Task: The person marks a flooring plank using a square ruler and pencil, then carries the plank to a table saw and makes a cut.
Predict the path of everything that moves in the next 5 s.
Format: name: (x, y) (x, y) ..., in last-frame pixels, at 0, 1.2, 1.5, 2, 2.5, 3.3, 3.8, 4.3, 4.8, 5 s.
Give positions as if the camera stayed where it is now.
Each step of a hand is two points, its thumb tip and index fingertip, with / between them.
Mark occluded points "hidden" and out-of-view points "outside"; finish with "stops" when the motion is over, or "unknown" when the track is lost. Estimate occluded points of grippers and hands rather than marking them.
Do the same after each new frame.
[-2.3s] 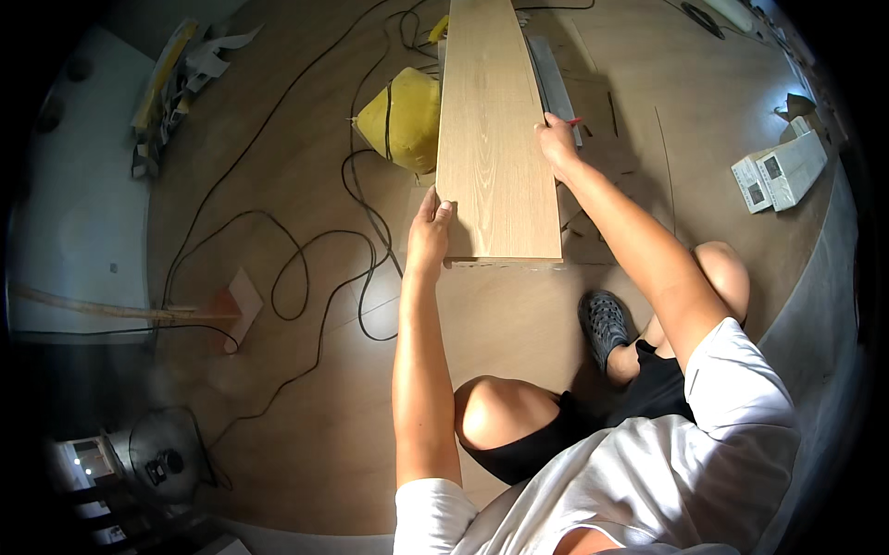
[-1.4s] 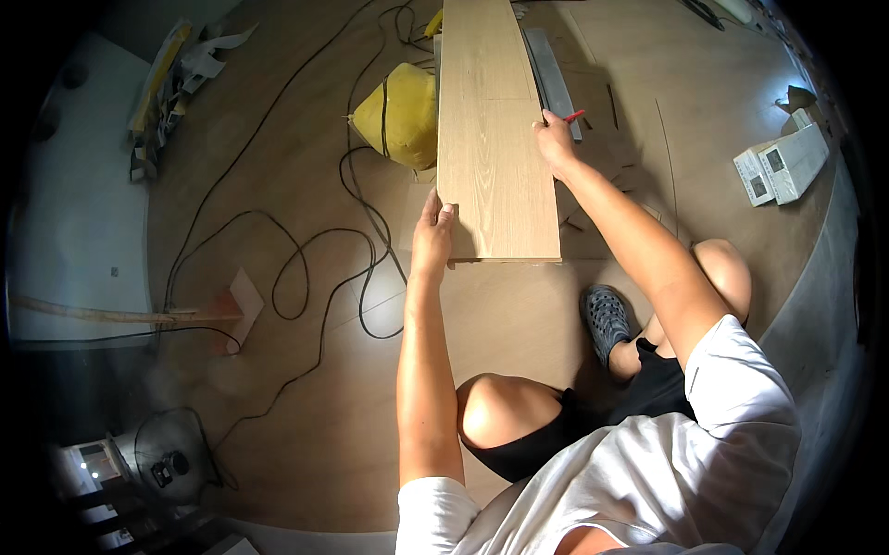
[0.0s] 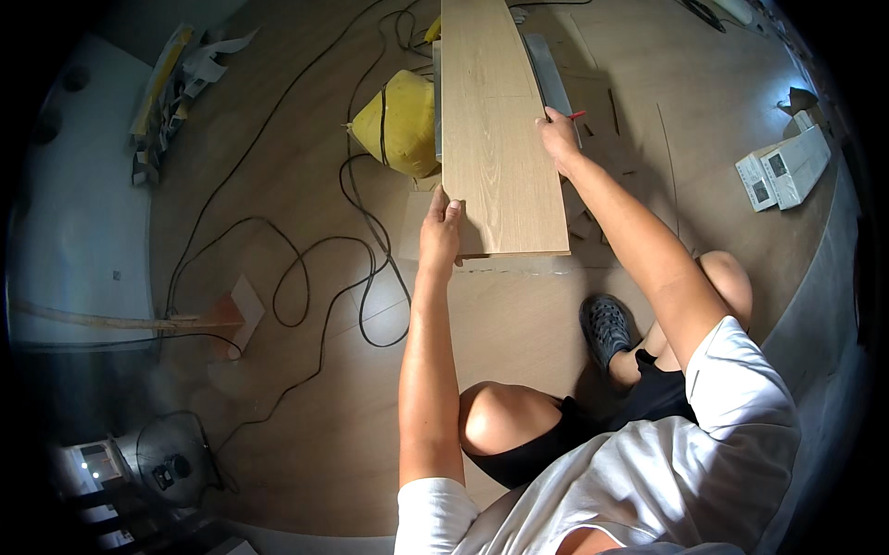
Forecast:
light wood flooring plank: (495, 118) (498, 103) stops
left hand: (456, 198)/(439, 186) (456, 181)/(443, 167) (458, 182)/(445, 168) (456, 180)/(441, 167) (457, 181)/(443, 167) (460, 180)/(447, 167) (455, 181)/(441, 167) stops

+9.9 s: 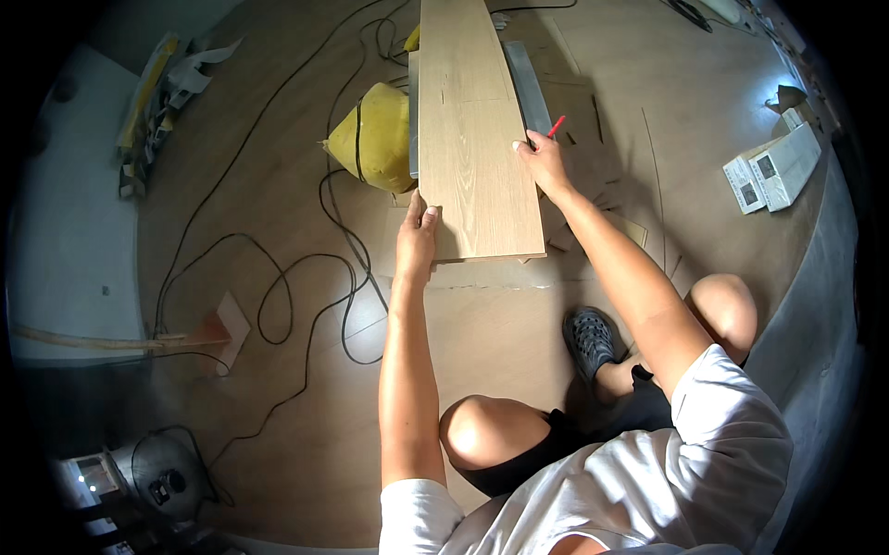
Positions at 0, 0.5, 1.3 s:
light wood flooring plank: (469, 122) (474, 130) (471, 147)
red pencil: (554, 129) (558, 137) (556, 155)
left hand: (431, 208)/(415, 192) (438, 219)/(423, 206) (433, 243)/(417, 225)
right hand: (513, 140)/(521, 132) (518, 151)/(527, 143) (519, 169)/(528, 165)

